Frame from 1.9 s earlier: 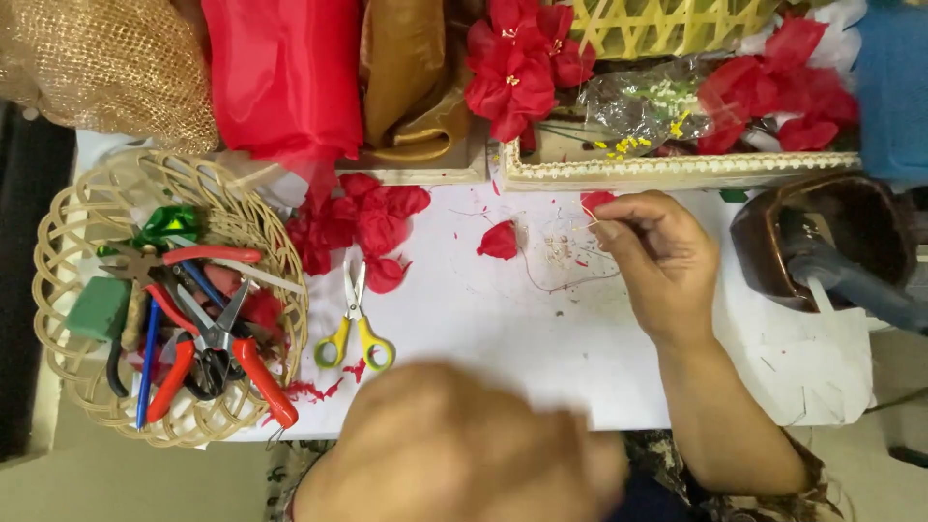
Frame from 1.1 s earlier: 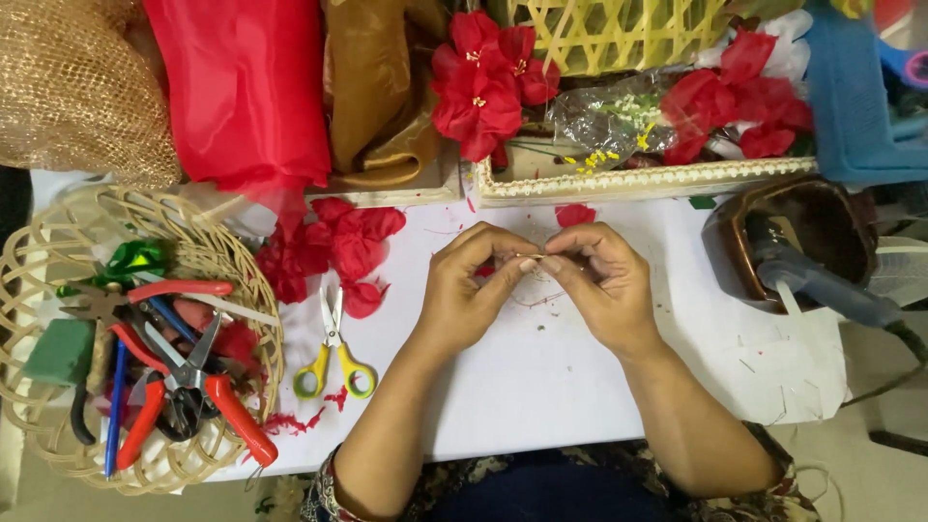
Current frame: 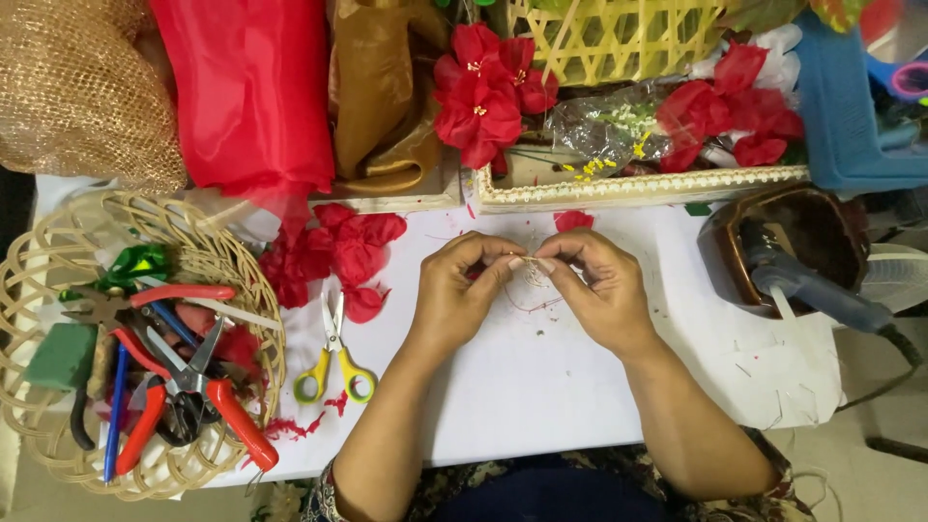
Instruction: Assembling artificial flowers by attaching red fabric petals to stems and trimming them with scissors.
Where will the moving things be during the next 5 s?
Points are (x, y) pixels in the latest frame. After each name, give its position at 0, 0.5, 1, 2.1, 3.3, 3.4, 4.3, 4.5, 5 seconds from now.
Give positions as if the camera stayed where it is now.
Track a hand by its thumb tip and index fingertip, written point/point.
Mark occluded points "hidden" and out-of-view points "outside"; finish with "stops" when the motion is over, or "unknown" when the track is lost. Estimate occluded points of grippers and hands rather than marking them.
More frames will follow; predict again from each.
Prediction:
right hand: (543, 261)/(540, 252) (531, 271)/(533, 251) (540, 256)/(539, 250) (535, 260)/(536, 258) (542, 252)/(536, 254) (542, 251)/(535, 254) (553, 251)/(545, 260) (552, 252)/(542, 265) (550, 249)/(541, 282)

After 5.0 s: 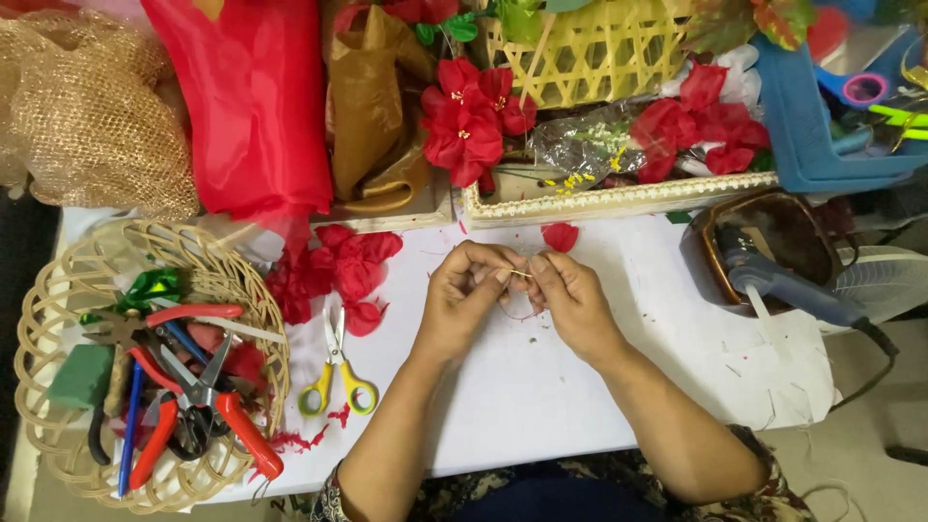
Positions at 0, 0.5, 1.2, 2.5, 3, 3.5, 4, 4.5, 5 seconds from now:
left hand: (508, 272)/(508, 267) (485, 261)/(487, 258) (490, 269)/(491, 264) (529, 282)/(524, 273) (521, 272)/(519, 266) (523, 283)/(521, 276) (516, 283)/(513, 278) (523, 295)/(528, 288) (511, 277)/(527, 284)
right hand: (538, 258)/(531, 290) (543, 265)/(527, 246) (536, 268)/(526, 264) (536, 257)/(531, 266) (528, 263)/(528, 271) (522, 277)/(528, 282) (541, 270)/(530, 266) (528, 282)/(529, 279) (535, 269)/(533, 271)

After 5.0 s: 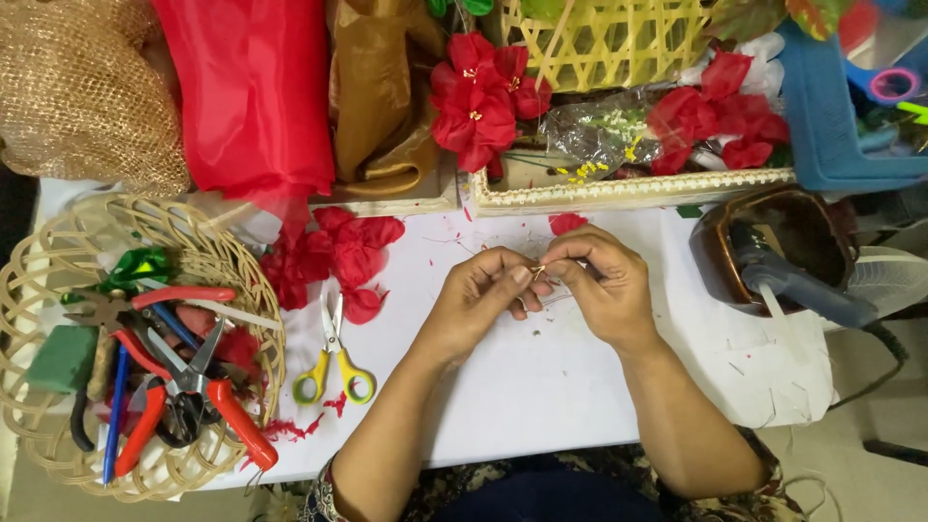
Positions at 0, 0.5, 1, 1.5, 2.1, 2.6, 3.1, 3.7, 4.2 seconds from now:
thin wire stamen bundle with pale tips: (536, 270) (531, 270) (531, 272) (531, 272) (534, 277) (539, 281) (533, 268) (520, 260) (522, 266)
left hand: (522, 267)/(538, 275) (527, 271)/(534, 280) (525, 271)/(532, 282) (519, 264)/(534, 283) (531, 283)/(534, 284) (532, 282)/(538, 285) (524, 273)/(526, 276) (510, 266)/(513, 265) (513, 273)/(516, 270)
right hand: (548, 260)/(546, 262) (543, 260)/(537, 263) (546, 262)/(542, 264) (549, 259)/(545, 263) (542, 272)/(544, 272) (547, 272)/(549, 286) (546, 256)/(547, 280) (535, 261)/(528, 250) (535, 259)/(526, 262)

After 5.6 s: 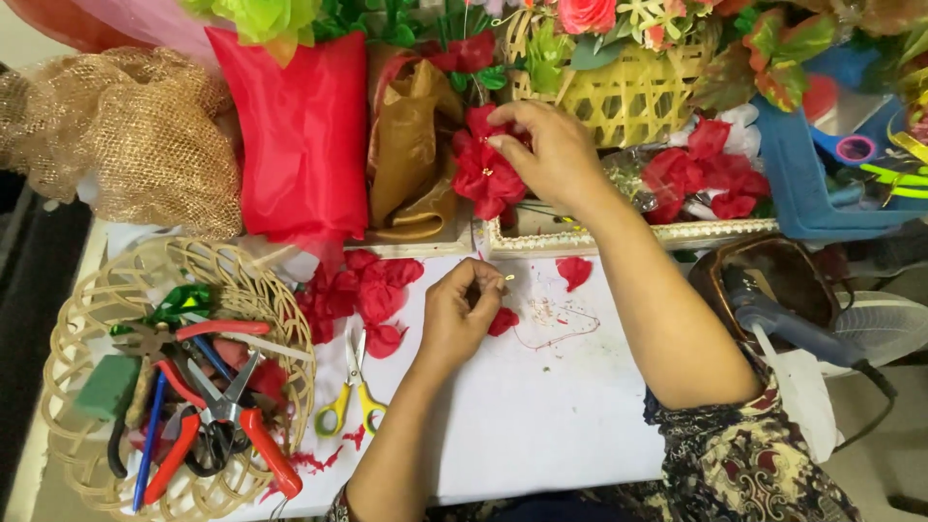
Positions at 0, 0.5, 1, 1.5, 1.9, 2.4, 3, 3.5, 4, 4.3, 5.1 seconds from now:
thin wire stamen bundle with pale tips: (506, 278) (505, 278) (504, 277) (504, 276) (503, 276) (503, 276) (486, 266) (450, 251) (453, 251) stops
red fabric flower cluster: (486, 162) (491, 159) (514, 100) (485, 150) stops
red fabric flower with stamens: (532, 152) (532, 152) (532, 152) (532, 152) (532, 152) (532, 152) (532, 152) (532, 152) (532, 152) (525, 152) (562, 132)
red fabric petal: hidden hidden hidden hidden hidden (513, 107) (544, 172) (476, 296) (464, 334) stops
left hand: (493, 287)/(499, 286) (494, 286)/(498, 287) (494, 284)/(497, 285) (493, 283)/(496, 286) (493, 284)/(496, 287) (492, 284)/(496, 286) (478, 271)/(484, 272) (445, 255)/(448, 256) stops
right hand: (494, 140)/(488, 121) (498, 150)/(500, 139) (536, 93)/(535, 83) (493, 110)/(478, 92) (521, 120)/(501, 105) (532, 100)/(523, 98) (569, 167)/(559, 158) (492, 287)/(485, 281) (560, 149)/(548, 128) (527, 142)/(525, 125) (588, 105)/(583, 96)

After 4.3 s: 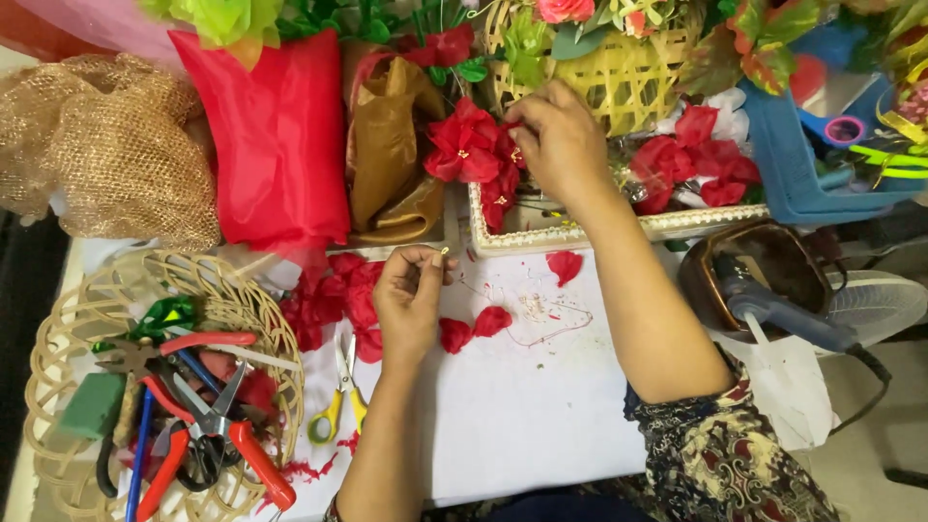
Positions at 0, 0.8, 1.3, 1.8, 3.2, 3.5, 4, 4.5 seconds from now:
red fabric flower with stamens: (509, 146) (546, 125) (447, 76) stops
right hand: (511, 136)/(509, 118) (571, 96)/(566, 86) (504, 65)/(498, 52) (515, 187)/(508, 184) (525, 201)/(521, 186) (511, 214)/(502, 204) (515, 212)/(501, 202) (520, 205)/(506, 193)

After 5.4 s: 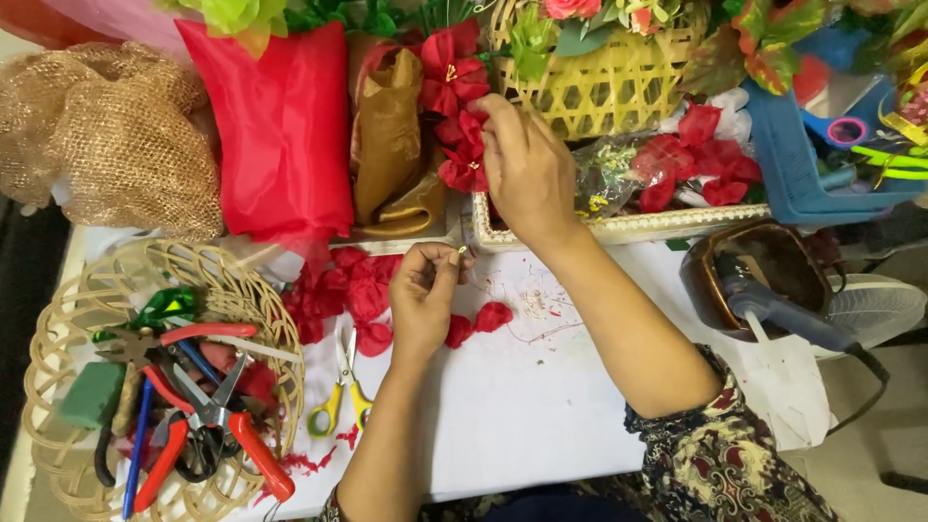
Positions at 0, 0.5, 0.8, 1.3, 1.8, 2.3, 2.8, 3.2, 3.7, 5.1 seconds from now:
thin wire stamen bundle with pale tips: (461, 251) (466, 253) (479, 276) (509, 285) (507, 289) (502, 292) (509, 300) (532, 286) (538, 274) (519, 314)
red fabric petal: (493, 316) (493, 316) (493, 316) (493, 316) (493, 316) (493, 316) (493, 316) (493, 316) (492, 316) (506, 291)
left hand: (453, 256)/(457, 258) (460, 257)/(464, 260) (482, 274)/(486, 271) (503, 286)/(505, 288) (499, 293)/(500, 298) (493, 291)/(498, 290) (510, 303)/(513, 304) (508, 297)/(508, 297) (481, 336)/(479, 313) (506, 297)/(512, 269)
right hand: (489, 129)/(480, 106) (503, 218)/(496, 207) (484, 273)/(479, 264) (516, 278)/(517, 285) (517, 279)/(516, 301) (505, 304)/(504, 286) (515, 300)/(513, 291) (538, 272)/(536, 273) (552, 262)/(550, 261) (521, 314)/(519, 316)

